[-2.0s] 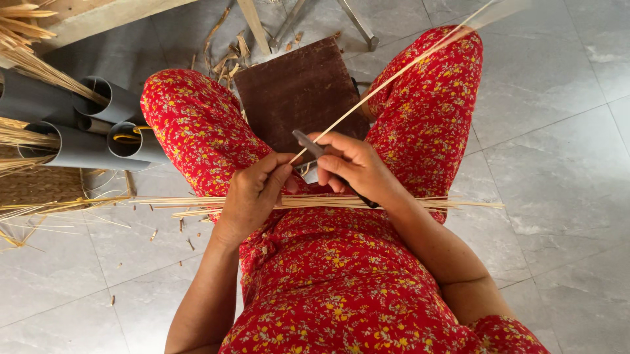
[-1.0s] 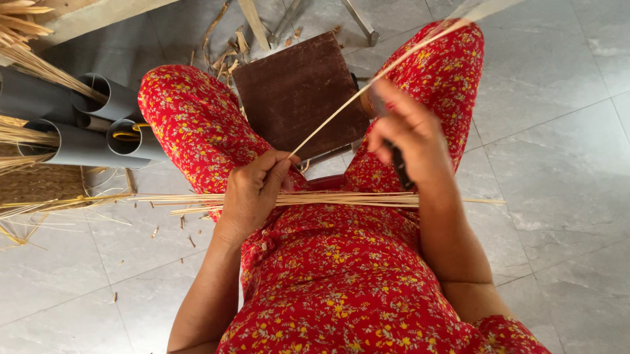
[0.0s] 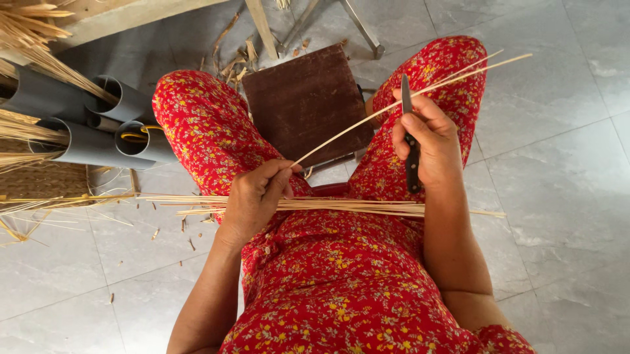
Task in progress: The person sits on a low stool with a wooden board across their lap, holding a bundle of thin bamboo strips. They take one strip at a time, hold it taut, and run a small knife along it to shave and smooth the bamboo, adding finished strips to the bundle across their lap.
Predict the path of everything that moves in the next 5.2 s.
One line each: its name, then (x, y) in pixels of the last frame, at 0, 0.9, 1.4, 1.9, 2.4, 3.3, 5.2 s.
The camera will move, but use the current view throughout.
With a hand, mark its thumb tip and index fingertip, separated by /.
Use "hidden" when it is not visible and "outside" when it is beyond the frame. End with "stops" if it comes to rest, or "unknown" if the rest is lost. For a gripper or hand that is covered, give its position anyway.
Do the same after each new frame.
small black-handled knife: (411, 135) (375, 145) (372, 145) (373, 145) (383, 140) (388, 105) (380, 109)
thin bamboo strip: (376, 114) (353, 120) (350, 122) (347, 122) (365, 109) (274, 36) hidden
left hand: (289, 171)/(296, 167) (289, 182)/(286, 149) unknown
right hand: (404, 115)/(397, 92) (366, 128)/(354, 113) (366, 127)/(355, 114) (365, 127)/(356, 112) (378, 119)/(370, 101) (380, 84)/(369, 72) (376, 93)/(365, 92)

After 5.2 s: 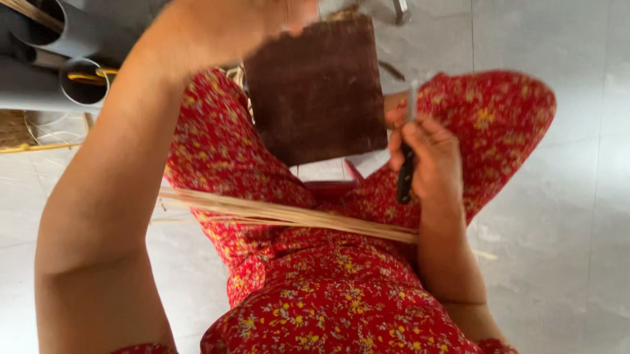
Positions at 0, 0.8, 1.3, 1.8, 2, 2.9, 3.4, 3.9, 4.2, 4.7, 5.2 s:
small black-handled knife: (408, 145) (437, 180) (458, 168) (393, 211) (396, 208) (488, 170) (422, 196) (427, 181) (482, 163) (460, 178) (389, 202)
thin bamboo strip: hidden hidden (307, 174) (345, 194) (351, 198) (336, 210) (339, 187) (352, 193) (332, 199) (341, 187) (356, 200)
left hand: (316, 49)/(323, 42) (320, 206)/(321, 199) (318, 181)/(317, 174) (352, 204)/(353, 188) (361, 210)/(363, 191) (322, 218)/(319, 206) (330, 199)/(327, 185) (335, 205)/(333, 192) (320, 208)/(316, 196) (322, 200)/(318, 187) (344, 212)/(346, 199)
right hand: (408, 127)/(395, 118) (442, 166)/(430, 152) (470, 156)/(459, 142) (390, 200)/(387, 161) (396, 193)/(393, 157) (500, 151)/(503, 136) (422, 181)/(418, 147) (432, 162)/(429, 137) (492, 142)/(498, 124) (463, 163)/(464, 133) (382, 188)/(372, 160)

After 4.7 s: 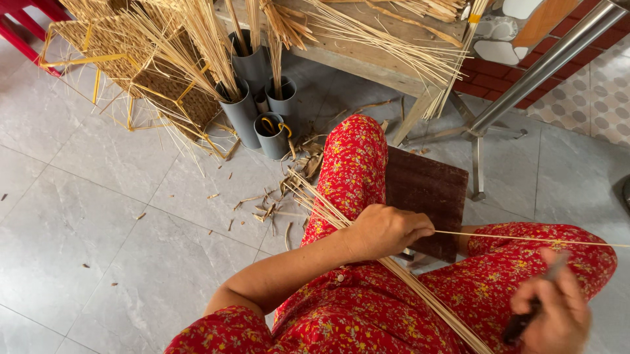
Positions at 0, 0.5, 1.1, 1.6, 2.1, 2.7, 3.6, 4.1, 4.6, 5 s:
small black-handled knife: (537, 297) (471, 280) (525, 286) (587, 314) (467, 278) (492, 278) (459, 275) (510, 293) (562, 314) (446, 277)
thin bamboo strip: (449, 233) (455, 249) (445, 247) (427, 232) (457, 247) (451, 246) (429, 244) (416, 247) (410, 242) (430, 250)
left hand: (431, 235)/(428, 229) (443, 253)/(444, 249) (430, 249)/(431, 245) (416, 231)/(417, 229) (441, 248)/(441, 243) (437, 248)/(438, 245) (415, 244)/(416, 243) (403, 246)/(405, 247) (396, 240)/(399, 241) (415, 250)/(418, 251)
right hand: (543, 282)/(546, 259) (470, 262)/(466, 240) (535, 269)/(538, 253) (605, 295)/(612, 278) (466, 262)/(463, 240) (496, 261)/(495, 239) (460, 273)/(464, 244) (515, 280)/(512, 258) (572, 300)/(581, 279) (453, 273)/(450, 247)

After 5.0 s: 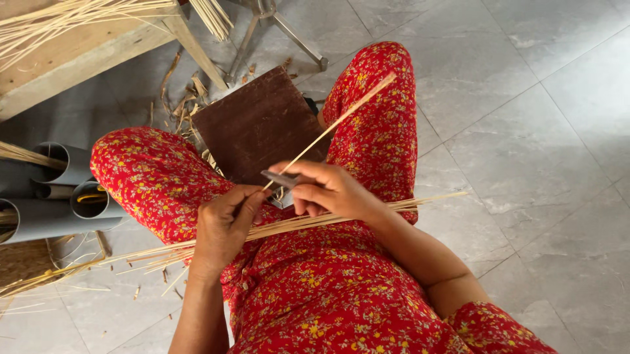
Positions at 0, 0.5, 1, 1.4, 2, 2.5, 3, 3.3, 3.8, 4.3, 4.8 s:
small black-handled knife: (300, 190) (370, 142) (311, 183) (348, 156) (329, 175) (371, 144) (329, 162) (322, 158) (321, 125) (320, 109) (321, 130)
thin bamboo strip: (271, 183) (255, 197) (270, 187) (261, 194) (263, 185) (256, 194) (161, 223) (211, 172) (283, 99) (243, 97) (274, 145)
left hand: (258, 196)/(264, 193) (247, 206)/(253, 201) (262, 196)/(268, 190) (255, 203)/(259, 196) (257, 195)/(262, 189) (249, 203)/(252, 196) (239, 192)/(236, 193) (245, 211)/(245, 199) (275, 151)/(272, 138) (249, 126)/(251, 118) (265, 164)/(263, 156)
right hand: (300, 183)/(282, 163) (363, 127)/(352, 111) (306, 177)/(289, 157) (336, 142)/(321, 129) (321, 168)/(306, 150) (361, 126)/(349, 111) (317, 171)/(307, 143) (306, 162)/(306, 151) (301, 122)/(296, 126) (311, 100)/(295, 85) (315, 124)/(294, 105)

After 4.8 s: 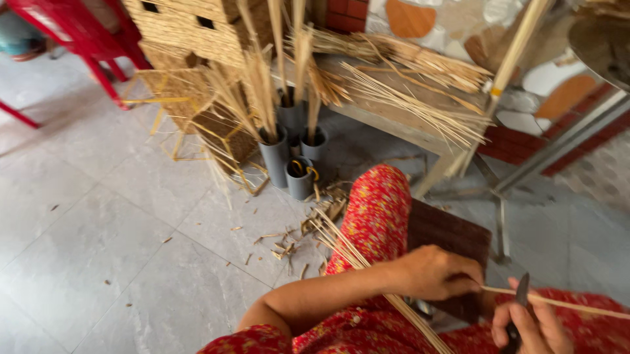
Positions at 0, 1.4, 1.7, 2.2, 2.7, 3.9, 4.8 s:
small black-handled knife: (516, 317) (472, 330) (520, 350) outside (480, 334) (478, 337) outside
thin bamboo strip: (497, 290) (486, 299) (466, 295) (419, 268) (479, 299) (468, 292) (415, 245)
left hand: (476, 291)/(478, 286) (437, 289)/(438, 285) (424, 282)/(426, 278) (405, 266)/(409, 261) (436, 287)/(438, 285) (436, 284)/(443, 283) (380, 242)/(385, 243)
right hand: (517, 308)/(511, 280) (472, 315)/(470, 289) (524, 329)/(520, 307) outside (478, 318)/(481, 289) (483, 317)/(480, 289) outside

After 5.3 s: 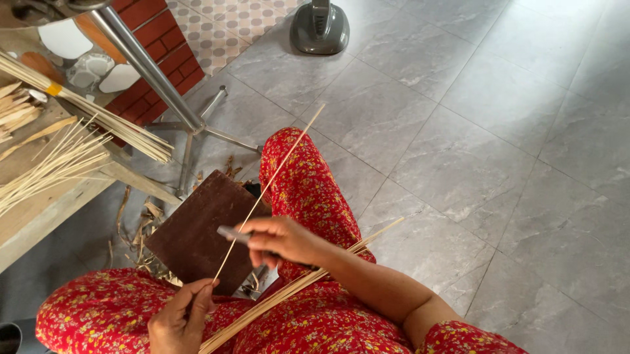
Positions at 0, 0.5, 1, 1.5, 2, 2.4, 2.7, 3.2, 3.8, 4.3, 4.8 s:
small black-handled knife: (264, 247) (315, 188) (265, 257) (289, 214) (330, 184) (246, 271) (282, 225) (332, 189) (262, 260) (310, 201) (329, 182)
thin bamboo strip: (231, 248) (207, 279) (222, 244) (228, 249) (183, 282) (230, 243) (221, 260) (185, 270) (237, 246) (220, 272) (203, 260)
left hand: (208, 289)/(210, 278) (170, 324)/(174, 311) (202, 284)/(203, 277) (189, 307)/(191, 300) (161, 332)/(164, 321) (198, 303)/(202, 295) (183, 314)/(188, 305) (166, 313)/(174, 305) (209, 300)/(210, 290) (186, 321)/(187, 310) (176, 316)/(176, 307)
right hand: (251, 239)/(233, 234) (304, 173)/(294, 163) (252, 248)/(233, 234) (276, 204)/(262, 195) (318, 171)/(307, 159) (239, 268)/(218, 256) (273, 217)/(258, 209) (318, 173)/(307, 162) (248, 252)/(232, 244) (298, 188)/(287, 178) (318, 168)/(310, 147)

